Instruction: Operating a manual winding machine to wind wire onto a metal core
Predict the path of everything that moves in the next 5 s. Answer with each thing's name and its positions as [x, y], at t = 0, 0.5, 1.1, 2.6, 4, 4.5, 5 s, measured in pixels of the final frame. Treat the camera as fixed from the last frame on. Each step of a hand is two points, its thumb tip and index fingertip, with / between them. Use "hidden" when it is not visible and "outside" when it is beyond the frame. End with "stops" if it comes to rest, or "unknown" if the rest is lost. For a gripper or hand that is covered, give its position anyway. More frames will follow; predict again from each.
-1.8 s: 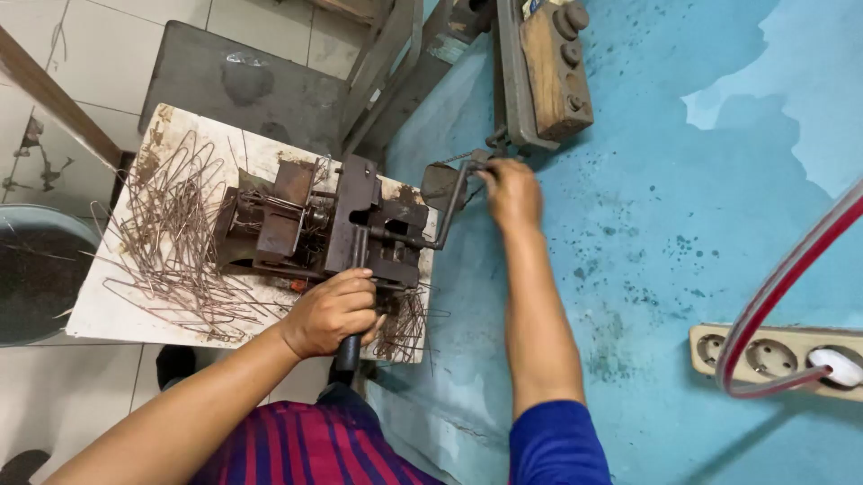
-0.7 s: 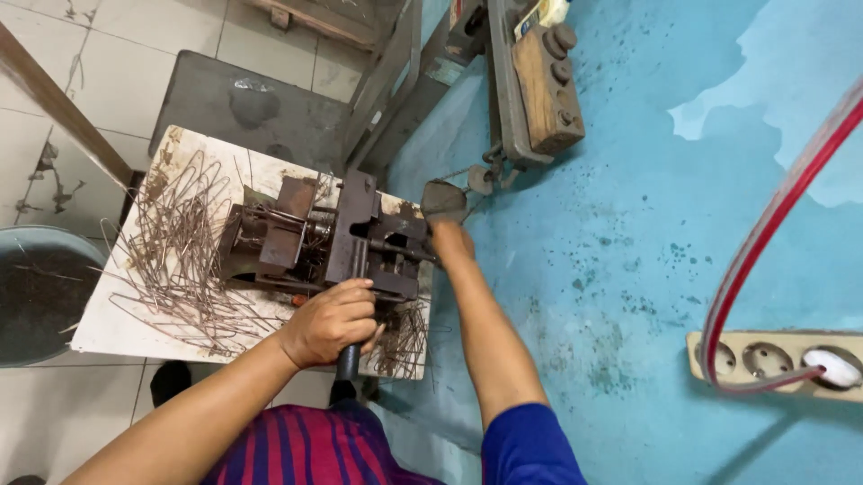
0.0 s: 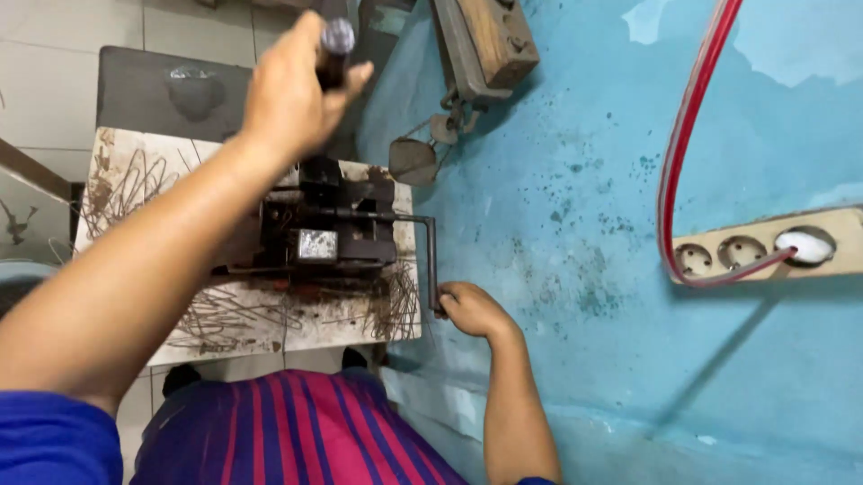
metal hand crank: [431, 259] [411, 247] [405, 232] [405, 232] [405, 232] [411, 226] [400, 185]
hinged metal lever with black grip: [328, 92] [303, 41] stops
thin bent wire: hidden hidden hidden [241, 227] [275, 216] [279, 208] [278, 203]
left hand: [367, 68]/[324, 57] [246, 118]/[242, 105] [167, 227]/[168, 218] [196, 196]/[206, 195] [264, 224]/[265, 225] [259, 230]/[267, 210] [260, 233]/[276, 172]
right hand: [445, 299]/[438, 310] [406, 295]/[414, 268] [279, 338]/[278, 324] [291, 270]/[290, 263] [270, 284]/[273, 271] [398, 240]/[414, 228] [401, 230]/[402, 179]

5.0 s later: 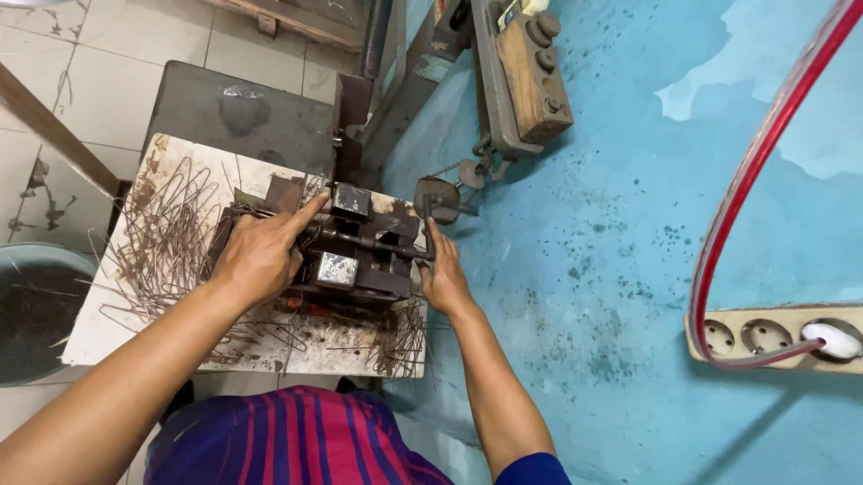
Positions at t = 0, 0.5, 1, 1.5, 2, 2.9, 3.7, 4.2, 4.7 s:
metal hand crank: [429, 226] [423, 277] [450, 288] [455, 206] [421, 273] [412, 282] [416, 254] [444, 242] [416, 259]
hinged metal lever with black grip: [360, 81] [360, 81] [360, 81] [375, 113] [348, 255] stops
left hand: [290, 256]/[316, 200] [299, 248]/[309, 195] [336, 73]/[328, 45] [428, 96]/[401, 110] [376, 331]/[362, 321] [357, 365]/[345, 358] [356, 365]/[345, 351] [356, 369]/[342, 358] [350, 367]/[338, 357]
right hand: [422, 268]/[431, 220] [397, 338]/[406, 304] [458, 344]/[464, 327] [478, 180]/[487, 167] [413, 328]/[411, 308] [414, 351]/[418, 334] [414, 285]/[419, 281] [499, 271]/[499, 250] [427, 275]/[423, 276]

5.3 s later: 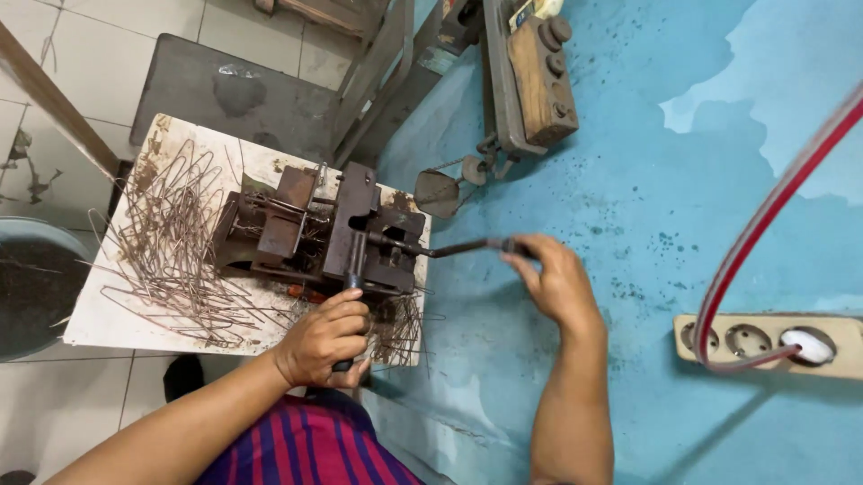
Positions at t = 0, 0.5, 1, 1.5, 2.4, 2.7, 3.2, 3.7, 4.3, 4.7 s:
metal hand crank: [462, 248] [463, 275] [476, 316] [448, 302] [407, 272] stops
hinged metal lever with black grip: [356, 253] [364, 242] [401, 98] [385, 82] stops
thin bent wire: hidden hidden hidden hidden hidden hidden hidden hidden [306, 259] [338, 230]
left hand: [369, 362]/[357, 351] [394, 349]/[380, 335] [451, 89]/[437, 59] [350, 193]/[360, 176] [187, 292]/[190, 273] [205, 284]/[208, 271] [192, 279]/[204, 286] [161, 262]/[149, 260] [254, 249]/[258, 235] [277, 229]/[282, 202]
right hand: [503, 259]/[509, 241] [493, 307]/[500, 287] [450, 358]/[457, 350] [433, 334]/[438, 320] [242, 308]/[248, 298] [248, 303]/[252, 297] [252, 305]/[254, 294] [282, 316]/[287, 298] [351, 286]/[353, 282] [391, 256]/[392, 257]

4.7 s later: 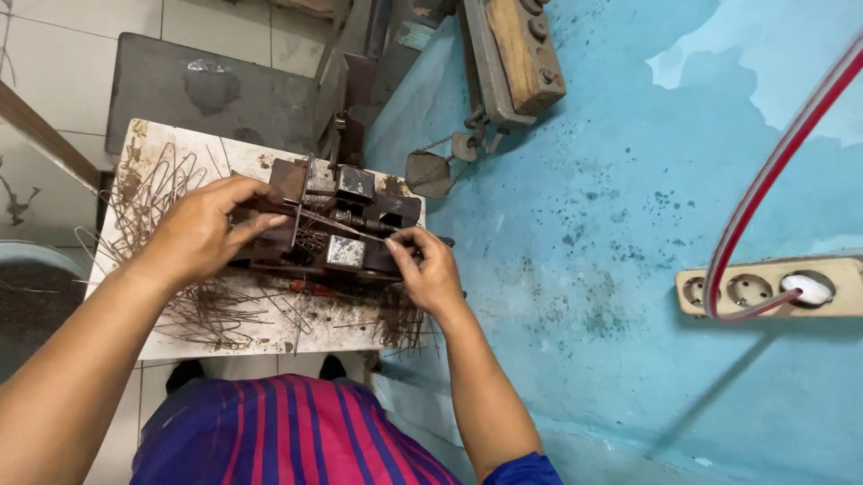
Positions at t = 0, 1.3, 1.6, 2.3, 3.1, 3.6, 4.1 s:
metal hand crank: [444, 242] [444, 242] [437, 253] [432, 209] [427, 275] [480, 259] [444, 192]
hinged metal lever with black grip: [364, 62] [364, 62] [364, 62] [364, 62] [364, 62] [365, 61] [362, 205]
thin bent wire: [334, 222] [319, 215] [316, 214] hidden hidden hidden hidden
left hand: [273, 228]/[276, 201] [299, 229]/[304, 230] [295, 228]/[304, 223] [299, 240]/[317, 190] [294, 129]/[294, 107] outside/[392, 5] [405, 266]/[390, 267]
right hand: [391, 243]/[392, 244] [367, 283]/[364, 272] [426, 270]/[438, 254] [425, 245]/[436, 201] [420, 325]/[416, 300] [487, 299]/[500, 284] [462, 168]/[464, 147]

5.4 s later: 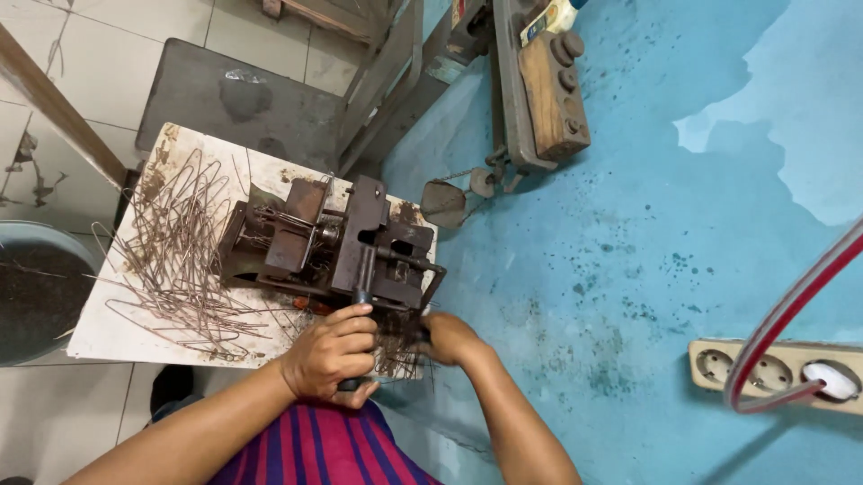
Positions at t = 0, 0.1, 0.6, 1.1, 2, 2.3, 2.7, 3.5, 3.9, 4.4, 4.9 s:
metal hand crank: [430, 292] [435, 313] [440, 249] [466, 271] [468, 289] [461, 309] [468, 323] [437, 285] stops
hinged metal lever with black grip: [364, 268] [364, 268] [366, 264] [364, 267] [367, 265] [371, 257] [407, 147] [395, 97] stops
left hand: [378, 383]/[361, 369] [376, 384]/[360, 370] [375, 378]/[361, 364] [377, 378]/[359, 369] [380, 383]/[362, 367] [400, 373]/[380, 353] [493, 117]/[450, 131] [258, 209]/[257, 196] [192, 293]/[189, 278] [162, 237]/[175, 215] [173, 232]/[169, 211]
right hand: [411, 350]/[417, 331] [433, 385]/[441, 367] [437, 233]/[444, 238] [505, 303]/[505, 291] [499, 326]/[499, 306] [460, 343]/[472, 352] [447, 358]/[458, 370] [334, 351]/[342, 335] [241, 323]/[249, 318] [231, 318]/[234, 310] [234, 327]/[236, 321]

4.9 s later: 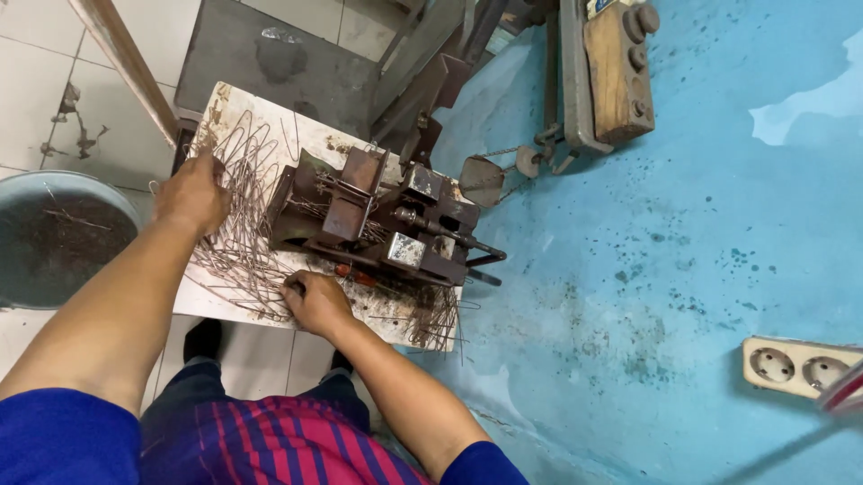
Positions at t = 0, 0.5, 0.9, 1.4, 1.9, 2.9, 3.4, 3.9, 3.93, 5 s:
metal hand crank: [484, 259] [484, 259] [484, 259] [484, 259] [484, 259] [484, 259] [493, 259] [494, 235] [498, 225] [475, 274]
thin bent wire: hidden hidden [229, 186] [338, 234] [398, 207] [388, 211] [389, 214] hidden hidden hidden
left hand: [226, 194]/[222, 173] [232, 170]/[227, 168] [227, 145]/[218, 144] [307, 206]/[309, 199] [354, 220]/[354, 190] [370, 224]/[368, 227] [367, 222]/[373, 220] [364, 234]/[391, 188] [363, 233]/[390, 187] [466, 26]/outside
right hand: [287, 291]/[287, 285] [264, 288]/[262, 260] [271, 282]/[270, 255] [376, 278]/[371, 274] [446, 225]/[445, 224] [364, 286]/[370, 270] [471, 267]/[487, 255] [475, 263]/[500, 216] [475, 263]/[503, 216] [452, 331]/[463, 297]

